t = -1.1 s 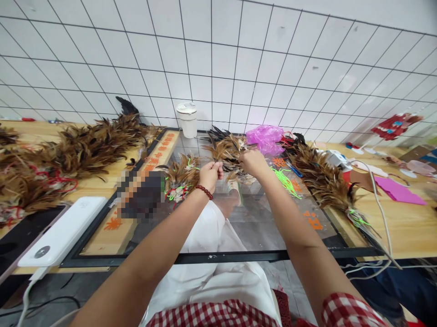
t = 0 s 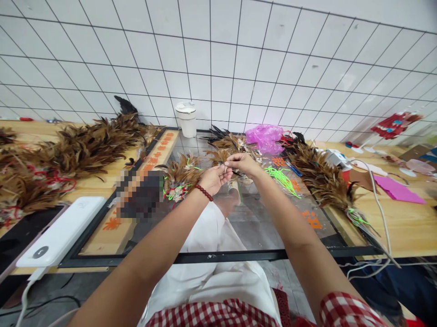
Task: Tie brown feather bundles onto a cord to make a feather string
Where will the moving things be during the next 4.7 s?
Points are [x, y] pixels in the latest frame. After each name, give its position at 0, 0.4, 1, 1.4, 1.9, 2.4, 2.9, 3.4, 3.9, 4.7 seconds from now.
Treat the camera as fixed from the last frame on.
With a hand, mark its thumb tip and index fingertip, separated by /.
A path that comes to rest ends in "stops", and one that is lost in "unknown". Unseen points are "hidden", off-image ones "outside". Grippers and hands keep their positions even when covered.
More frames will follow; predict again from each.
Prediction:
small brown feather bundle: [225, 157] [222, 157] [228, 153] [217, 153] [223, 155] [220, 153] [220, 147] [211, 149] [213, 149] [209, 149]
left hand: [226, 166]/[227, 167] [226, 164]/[227, 166] [231, 168]/[232, 171] [219, 161]/[220, 164] [223, 164]/[225, 166] [225, 165]/[226, 168] [225, 161]/[225, 163] [217, 158]/[218, 161] stops
right hand: [225, 165]/[227, 164] [230, 158]/[231, 159] [225, 162]/[231, 166] [237, 172]/[236, 173] [226, 163]/[228, 163] [239, 156]/[238, 156] [239, 161]/[240, 163] [244, 160]/[240, 158] [245, 156]/[244, 156] [231, 153]/[230, 154]

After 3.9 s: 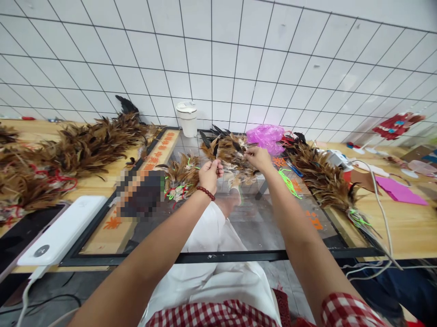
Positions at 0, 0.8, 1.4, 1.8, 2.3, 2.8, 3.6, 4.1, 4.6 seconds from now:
small brown feather bundle: [213, 149] [209, 149] [210, 150] [211, 149] [216, 152] [224, 154] [217, 152] [225, 154] [216, 154]
left hand: [218, 159]/[220, 162] [218, 158]/[219, 161] [218, 158]/[220, 161] [217, 159]/[218, 161] [221, 161]/[222, 163] [228, 165]/[229, 167] [220, 161]/[222, 163] [227, 166]/[227, 168] [224, 162]/[224, 164]
right hand: [245, 156]/[244, 156] [231, 153]/[230, 154] [236, 157]/[233, 157] [245, 160]/[243, 159] [239, 159]/[240, 161] [227, 163]/[229, 163] [230, 161]/[232, 162] [226, 163]/[231, 169] [240, 170]/[240, 171]

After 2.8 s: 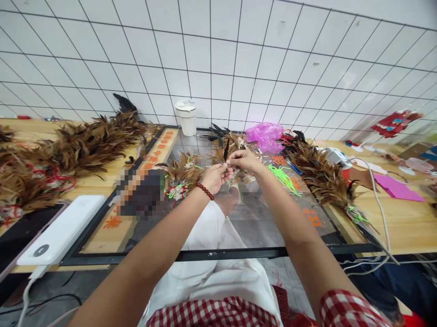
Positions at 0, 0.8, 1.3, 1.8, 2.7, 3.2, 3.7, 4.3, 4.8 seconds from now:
small brown feather bundle: [224, 153] [217, 151] [225, 153] [216, 152] [223, 154] [227, 153] [238, 148] [221, 160] [222, 164]
left hand: [228, 164]/[229, 166] [220, 160]/[221, 161] [227, 164]/[227, 167] [224, 160]/[224, 163] [227, 164]/[228, 167] [230, 166]/[230, 167] [235, 166]/[229, 159] [221, 159]/[219, 158] [223, 155]/[223, 154]
right hand: [227, 162]/[229, 162] [230, 160]/[232, 161] [225, 162]/[230, 167] [240, 168]/[240, 169] [226, 157]/[229, 158] [231, 167]/[232, 164] [227, 157]/[233, 159] [225, 158]/[218, 150] unknown

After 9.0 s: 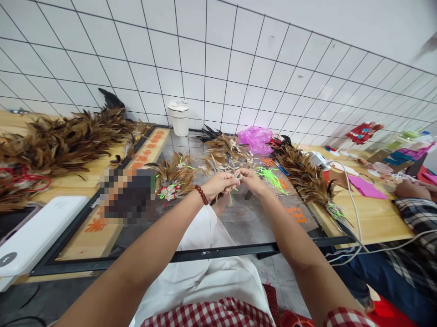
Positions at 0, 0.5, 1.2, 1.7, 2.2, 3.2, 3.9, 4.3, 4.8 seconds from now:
small brown feather bundle: [223, 193] [224, 198] [221, 184] [221, 180] [221, 181] [226, 183] [227, 183] [227, 181] [226, 178]
short neon green string: [236, 180] [237, 181] [228, 174] [221, 166] [225, 170] [233, 172] [232, 173] stops
left hand: [242, 181]/[238, 186] [239, 181]/[238, 183] [227, 175]/[229, 178] [228, 165]/[228, 169] [228, 167]/[226, 170] [237, 178]/[229, 185] [234, 174]/[233, 183] [234, 176]/[231, 183] [232, 170]/[230, 171]
right hand: [235, 175]/[236, 178] [235, 174]/[235, 175] [229, 177]/[231, 181] [231, 173]/[229, 163] [230, 173]/[228, 169] [235, 171]/[237, 170] [234, 173]/[232, 172] stops

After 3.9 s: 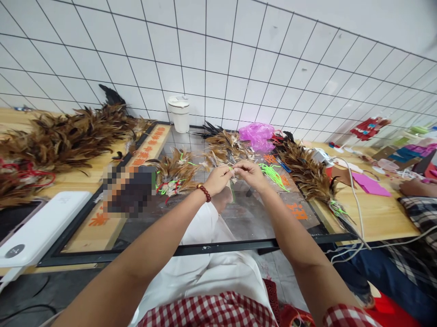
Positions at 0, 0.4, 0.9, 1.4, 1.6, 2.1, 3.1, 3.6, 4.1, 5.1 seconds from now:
small brown feather bundle: [227, 179] [227, 178] [226, 175] [224, 173] [227, 171] [230, 173] [227, 172] [231, 154] [224, 157] [224, 162]
left hand: [235, 171]/[233, 179] [234, 172]/[232, 180] [232, 167]/[231, 167] [225, 166]/[230, 166] [226, 165]/[230, 165] [228, 166]/[232, 166] [228, 169]/[232, 166] [234, 168]/[233, 165] [233, 164]/[229, 168] [237, 174]/[233, 178]
right hand: [235, 170]/[233, 168] [233, 168]/[233, 169] [231, 171]/[231, 168] [225, 172]/[225, 173] [231, 166]/[229, 166] [235, 167]/[236, 168] [229, 170]/[231, 176] [235, 167]/[237, 171] [229, 169]/[231, 174] [242, 160]/[244, 164]

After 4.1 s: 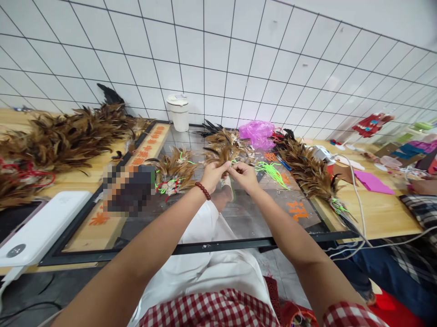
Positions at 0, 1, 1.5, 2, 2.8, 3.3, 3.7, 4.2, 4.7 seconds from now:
small brown feather bundle: [224, 155] [223, 161] [220, 157] [222, 144] [186, 174] stops
short neon green string: [233, 163] [239, 168] [230, 167] [209, 161] [179, 192] stops
left hand: [232, 162]/[229, 166] [237, 173]/[233, 176] [233, 166]/[228, 173] [242, 184]/[240, 185] [229, 169]/[229, 166] [229, 169]/[227, 164] [230, 168]/[228, 164] [233, 171]/[233, 166] [280, 236]/[286, 229]
right hand: [229, 167]/[231, 172] [242, 158]/[244, 162] [233, 163]/[235, 164] [221, 149]/[224, 152] [239, 165]/[240, 158] [244, 163]/[243, 161] [239, 167]/[238, 163] [344, 206]/[349, 206] [341, 207]/[339, 205]

